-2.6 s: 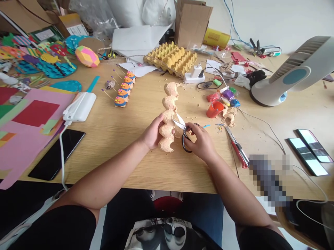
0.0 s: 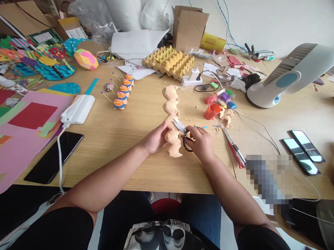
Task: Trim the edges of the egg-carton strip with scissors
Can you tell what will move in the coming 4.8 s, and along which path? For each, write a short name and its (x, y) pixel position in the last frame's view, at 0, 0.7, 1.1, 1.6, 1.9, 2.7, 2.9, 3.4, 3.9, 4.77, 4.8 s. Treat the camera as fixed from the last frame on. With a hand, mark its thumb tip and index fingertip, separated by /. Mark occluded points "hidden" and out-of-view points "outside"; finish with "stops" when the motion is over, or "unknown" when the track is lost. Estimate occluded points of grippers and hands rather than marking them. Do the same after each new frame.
peach egg-carton strip: (172, 122) (167, 116) (165, 116) (166, 119) (166, 119) (167, 119) (167, 119) (168, 119) (170, 121) stops
left hand: (167, 119)/(180, 122) (166, 123)/(173, 116) (162, 119)/(172, 117) (162, 122)/(172, 121) (162, 124)/(172, 123) (164, 124)/(173, 120) (164, 123)/(172, 119) (164, 122)/(173, 119) (167, 122)/(176, 120) stops

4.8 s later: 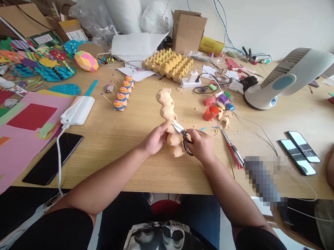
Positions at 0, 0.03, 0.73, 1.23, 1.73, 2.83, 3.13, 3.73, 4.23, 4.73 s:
left hand: (168, 124)/(176, 123) (168, 124)/(176, 123) (170, 124)/(179, 126) (169, 125)/(179, 127) (170, 125)/(178, 129) (165, 123)/(174, 126) (168, 126)/(176, 123) (170, 129)/(176, 125) (171, 130)/(177, 127) (169, 129)/(176, 127)
right hand: (186, 138)/(185, 133) (186, 138)/(185, 133) (182, 137)/(184, 134) (183, 136)/(183, 132) (187, 137)/(185, 135) (180, 139)/(183, 134) (179, 138)/(182, 135) (181, 137)/(184, 138) (181, 138)/(185, 142) (180, 137)/(187, 143)

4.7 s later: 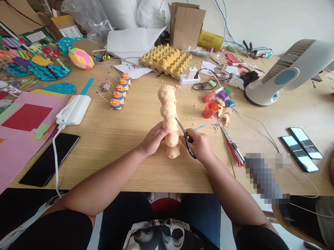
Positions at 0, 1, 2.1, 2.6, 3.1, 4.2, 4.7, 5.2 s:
peach egg-carton strip: (170, 122) (171, 126) (170, 122) (170, 122) (170, 123) (171, 123) (168, 126) (173, 130)
left hand: (167, 127)/(175, 125) (165, 123)/(173, 130) (164, 123)/(171, 124) (164, 123)/(173, 124) (166, 123)/(173, 129) (165, 123)/(173, 126) (163, 120)/(170, 127) (167, 125)/(174, 131)
right hand: (179, 135)/(186, 141) (179, 134)/(184, 132) (177, 135)/(183, 134) (177, 137)/(183, 137) (177, 138)/(183, 137) (177, 137)/(186, 138) (178, 134)/(184, 134) (182, 136)/(183, 131)

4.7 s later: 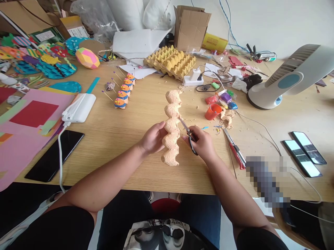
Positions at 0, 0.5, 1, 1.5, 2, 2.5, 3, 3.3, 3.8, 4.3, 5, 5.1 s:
peach egg-carton strip: (172, 126) (176, 131) (177, 132) (178, 132) (178, 132) (178, 131) (176, 127) (174, 127) (177, 131) (177, 129) (170, 122) (168, 119)
left hand: (167, 120)/(173, 127) (171, 125)/(177, 131) (171, 127)/(179, 132) (171, 129)/(181, 133) (172, 129)/(183, 133) (171, 126)/(182, 130) (168, 123)/(178, 124) (168, 121)/(176, 126) (172, 125)/(181, 132) (172, 124)/(178, 131) (165, 115)/(172, 116) (162, 111)/(170, 114)
right hand: (181, 135)/(187, 134) (184, 136)/(186, 132) (185, 135)/(187, 131) (186, 134)/(188, 132) (187, 134)/(187, 132) (186, 134)/(188, 134) (183, 131)/(189, 134) (183, 133)/(188, 130) (185, 130)/(190, 127) (184, 130)/(191, 130) (182, 135)/(187, 128) (181, 137)/(185, 132)

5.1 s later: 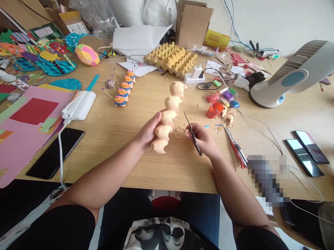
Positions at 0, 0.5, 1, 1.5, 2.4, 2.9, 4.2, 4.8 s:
peach egg-carton strip: (169, 117) (167, 126) (166, 134) (166, 137) (166, 138) (167, 128) (181, 130) (181, 134)
black-handled scissors: (192, 132) (194, 137) (196, 146) (195, 147) (195, 148) (192, 141) (204, 124) (202, 125)
left hand: (163, 109)/(172, 113) (161, 117)/(171, 114) (168, 128)/(175, 128) (167, 131)/(174, 131) (169, 132)/(175, 133) (168, 121)/(174, 123) (178, 131)/(183, 119) (179, 134)/(184, 126)
right hand: (182, 136)/(186, 130) (188, 146)/(189, 143) (192, 152)/(193, 153) (191, 153)/(192, 155) (190, 157)/(196, 156) (189, 146)/(191, 146) (189, 127)/(196, 124) (187, 129)/(193, 125)

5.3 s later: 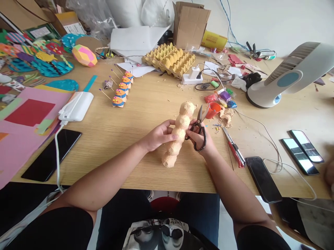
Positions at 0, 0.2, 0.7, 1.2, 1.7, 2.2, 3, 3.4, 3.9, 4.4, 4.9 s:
peach egg-carton strip: (178, 134) (179, 134) (179, 135) (179, 132) (172, 125) (169, 127) (168, 127) (170, 122) stops
black-handled scissors: (199, 124) (199, 124) (200, 124) (197, 126) (189, 129) (184, 130) stops
left hand: (178, 136)/(181, 126) (177, 136)/(180, 125) (177, 137)/(181, 126) (176, 134)/(180, 124) (168, 121)/(174, 116) (165, 118)/(172, 127) (164, 117)/(171, 125) (168, 118)/(168, 112) stops
right hand: (185, 131)/(190, 125) (184, 131)/(190, 125) (186, 130)/(192, 125) (182, 131)/(190, 126) (181, 133)/(185, 125) (181, 136)/(182, 128) (185, 134)/(184, 130) (179, 135)/(183, 131) (182, 140)/(179, 131) (183, 137)/(181, 131) (184, 136)/(183, 131)

